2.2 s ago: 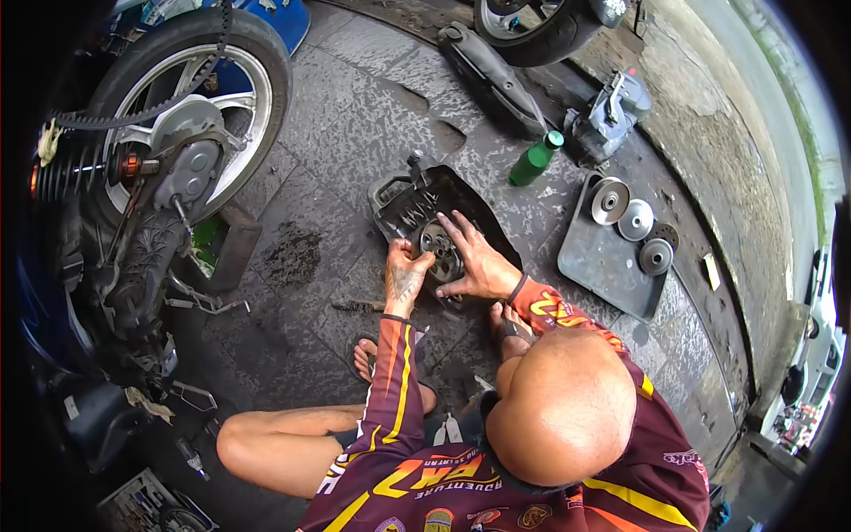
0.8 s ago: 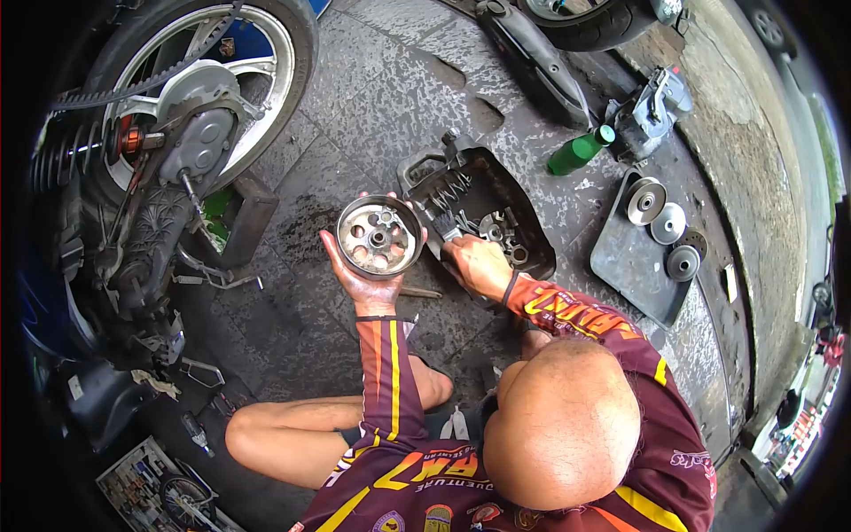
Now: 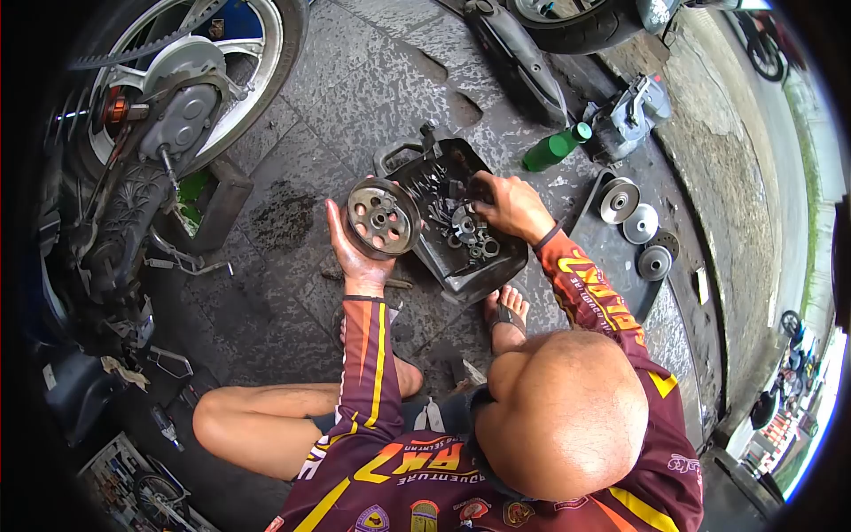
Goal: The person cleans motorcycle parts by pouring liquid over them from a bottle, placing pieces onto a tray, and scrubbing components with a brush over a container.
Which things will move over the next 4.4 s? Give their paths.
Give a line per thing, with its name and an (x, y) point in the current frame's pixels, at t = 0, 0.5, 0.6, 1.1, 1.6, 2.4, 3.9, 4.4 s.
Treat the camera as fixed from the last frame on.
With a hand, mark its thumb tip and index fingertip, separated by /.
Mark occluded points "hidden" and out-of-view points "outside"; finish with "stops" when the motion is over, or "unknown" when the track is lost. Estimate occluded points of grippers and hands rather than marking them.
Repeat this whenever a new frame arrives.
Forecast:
round metal clutch bell with holes: (382, 218) (415, 216) (428, 214) (441, 211) (451, 214) (433, 211) (447, 207) (446, 208)
paintbrush with wooden handle: (481, 193) (484, 189) (479, 194) (520, 191) (542, 211) (478, 198) (497, 191) (493, 189)
left hand: (325, 202)/(375, 178) (379, 185)/(408, 181) (402, 181)/(428, 180) (454, 191)/(446, 174) (446, 189)/(447, 174) (412, 182)/(436, 177) (417, 180)/(453, 181) (416, 178)/(450, 173)
right hand: (475, 207)/(478, 184) (474, 192)/(474, 184) (469, 202)/(464, 190) (510, 195)/(508, 185) (526, 211)/(522, 205) (468, 203)/(464, 187) (482, 193)/(480, 182) (477, 192)/(474, 182)

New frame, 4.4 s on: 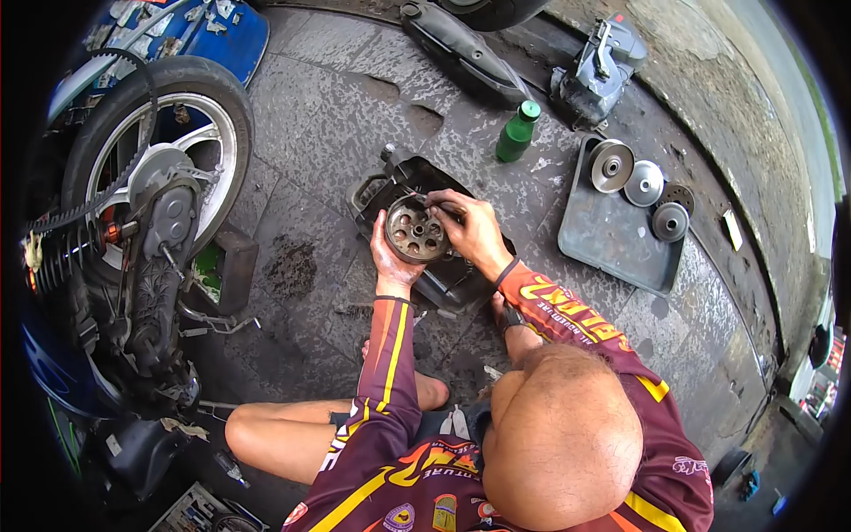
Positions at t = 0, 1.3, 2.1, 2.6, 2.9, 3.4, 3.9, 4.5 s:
paintbrush with wooden handle: (441, 206) (428, 212) (436, 227) (439, 225) (439, 213) (443, 221) (441, 207) (443, 205)
left hand: (381, 211)/(413, 195) (399, 207)/(413, 188) (384, 220)/(393, 190) (374, 212)/(406, 195) (377, 213)/(411, 199) (373, 208)/(405, 189) (378, 207)/(406, 191) (385, 209)/(410, 193)
right hand: (432, 211)/(429, 202) (424, 221)/(426, 209) (432, 236)/(434, 229) (429, 237)/(430, 229) (439, 220)/(435, 208) (435, 226)/(436, 227) (428, 216)/(428, 211) (441, 209)/(439, 202)

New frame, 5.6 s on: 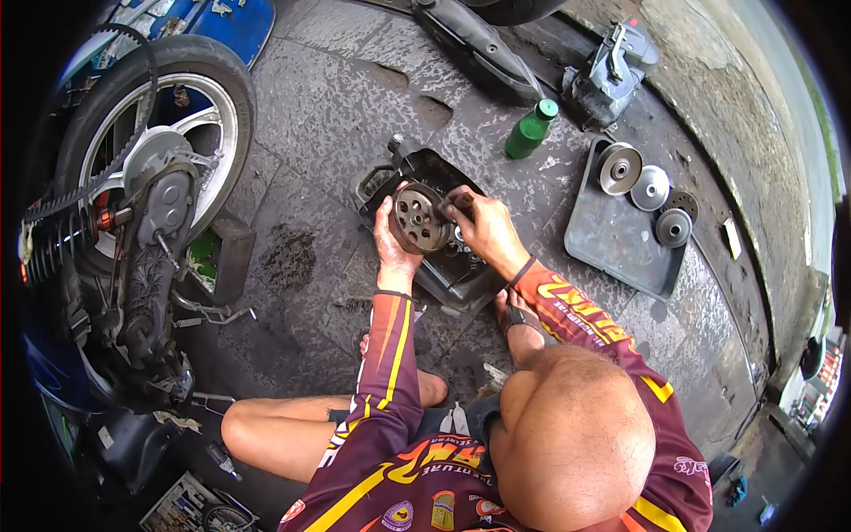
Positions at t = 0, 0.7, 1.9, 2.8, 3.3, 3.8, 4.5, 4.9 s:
round metal clutch bell with holes: (419, 218) (425, 221) (416, 223) (422, 228) (420, 222) (423, 224) (416, 224) (394, 231)
paintbrush with wooden handle: (455, 202) (454, 198) (443, 220) (453, 199) (447, 207) (450, 225) (448, 226) (457, 202)
left hand: (384, 197)/(409, 184) (393, 197)/(418, 188) (401, 200)/(410, 181) (393, 201)/(412, 195) (384, 203)/(414, 190) (395, 198)/(417, 189) (379, 203)/(412, 193) (372, 213)/(404, 207)
right hand: (452, 209)/(453, 200) (452, 202)/(449, 192) (437, 236)/(433, 230) (453, 199)/(444, 186) (434, 211)/(429, 210) (444, 224)/(434, 216) (438, 239)/(437, 230) (455, 205)/(450, 196)

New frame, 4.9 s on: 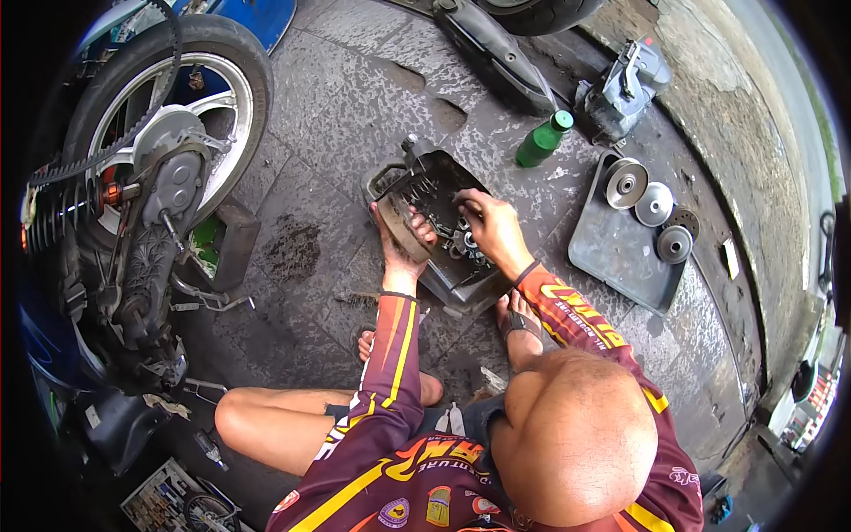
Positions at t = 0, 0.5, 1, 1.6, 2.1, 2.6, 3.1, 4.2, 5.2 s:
round metal clutch bell with holes: (403, 229) (434, 220) (426, 219) (428, 218) (431, 226) (444, 211) (434, 219) (431, 212) (423, 218)
paintbrush with wooden handle: (468, 205) (461, 207) (461, 231) (458, 209) (482, 171) (486, 184) (458, 204) (454, 192) (492, 180)
left hand: (382, 209)/(415, 206) (401, 199)/(417, 201) (385, 204)/(406, 201) (382, 206)/(413, 201) (383, 209)/(412, 228) (457, 214)/(444, 221) (436, 235)/(420, 218) (437, 224)/(415, 201) (428, 232)/(425, 211)
right hand: (466, 208)/(462, 198) (450, 212)/(446, 202) (455, 232)/(451, 229) (451, 215)/(452, 215) (473, 172)/(477, 167) (477, 191)/(479, 186) (456, 210)/(457, 197) (455, 201)/(456, 188) (488, 177)/(486, 175)

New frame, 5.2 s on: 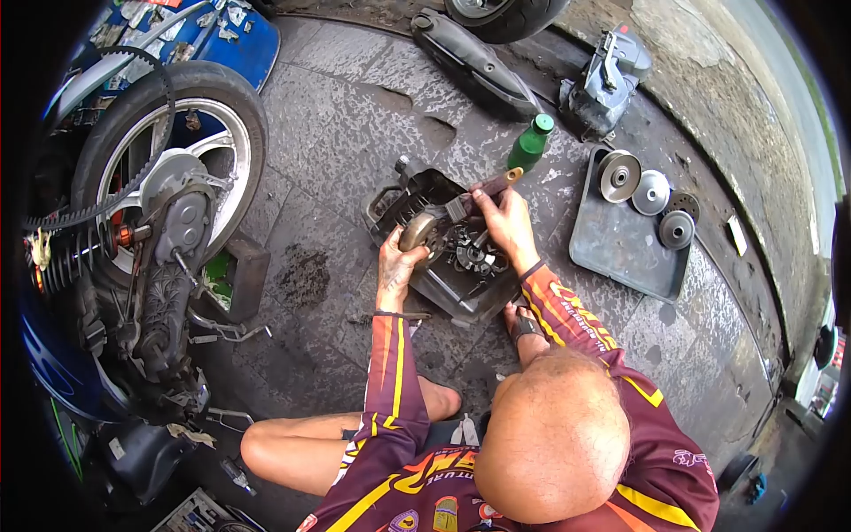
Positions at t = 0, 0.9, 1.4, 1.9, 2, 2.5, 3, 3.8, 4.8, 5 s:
round metal clutch bell with holes: (422, 235) (417, 225) (412, 228) (409, 228) (409, 232) (405, 230) (399, 228) (409, 227) (423, 224) (426, 222)
paintbrush with wooden handle: (483, 192) (477, 183) (462, 207) (467, 209) (500, 194) (489, 218) (485, 220) (471, 267) stops
green plastic bottle: (529, 145) (529, 145) (529, 145) (529, 145) (529, 145) (529, 145) (529, 145) (530, 145) (471, 197) (476, 181)
left hand: (428, 248)/(423, 229) (378, 226)/(396, 211) (366, 228)/(393, 211) (392, 226)/(396, 218) (388, 224)/(393, 216) (375, 226)/(385, 222) (381, 230)/(384, 220) (393, 235)/(385, 218) (402, 215)/(407, 207) (408, 213)/(411, 202)
right hand: (478, 189)/(477, 187) (475, 184)/(473, 182) (462, 205)/(462, 201) (470, 209)/(468, 203) (491, 196)/(487, 192) (484, 222)/(478, 223) (481, 226)/(478, 224) (512, 167)/(537, 143) (547, 180)/(527, 150) (553, 179)/(529, 133)

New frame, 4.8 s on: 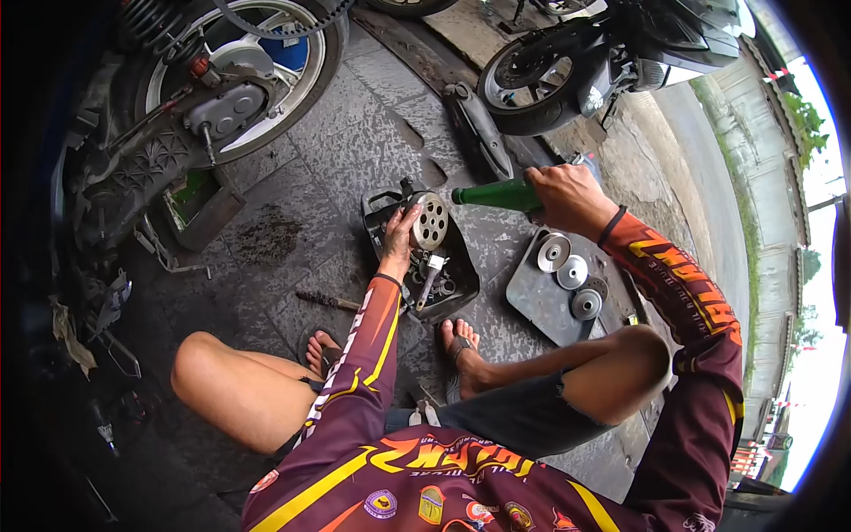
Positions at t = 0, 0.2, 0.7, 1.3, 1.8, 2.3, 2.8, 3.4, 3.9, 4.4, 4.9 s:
round metal clutch bell with holes: (427, 221) (429, 221) (434, 222) (428, 221) (429, 220) (425, 219) (432, 215) (437, 234) (426, 251) (420, 249) (418, 250)
green plastic bottle: (505, 196) (511, 188) (522, 187) (518, 200) (525, 194) (527, 197) (525, 203) (515, 212) (518, 232) (513, 232) (508, 224)
left hand: (418, 207)/(419, 205) (421, 208)/(422, 203) (420, 205)/(423, 206) (412, 206)/(417, 201) (419, 212)/(417, 202) (420, 219)/(413, 202) (437, 227)/(430, 214) (427, 245)/(431, 227) (409, 258)/(417, 243) (401, 260)/(411, 244) (414, 253)/(409, 245)
right hand: (547, 202)/(542, 183) (549, 203)/(547, 176) (561, 203)/(560, 176) (558, 208)/(556, 188) (564, 205)/(561, 186) (563, 207)/(563, 191) (563, 210)/(561, 195) (556, 215)/(553, 201) (548, 234)/(547, 226) (537, 237)/(536, 231) (527, 230)/(526, 221)

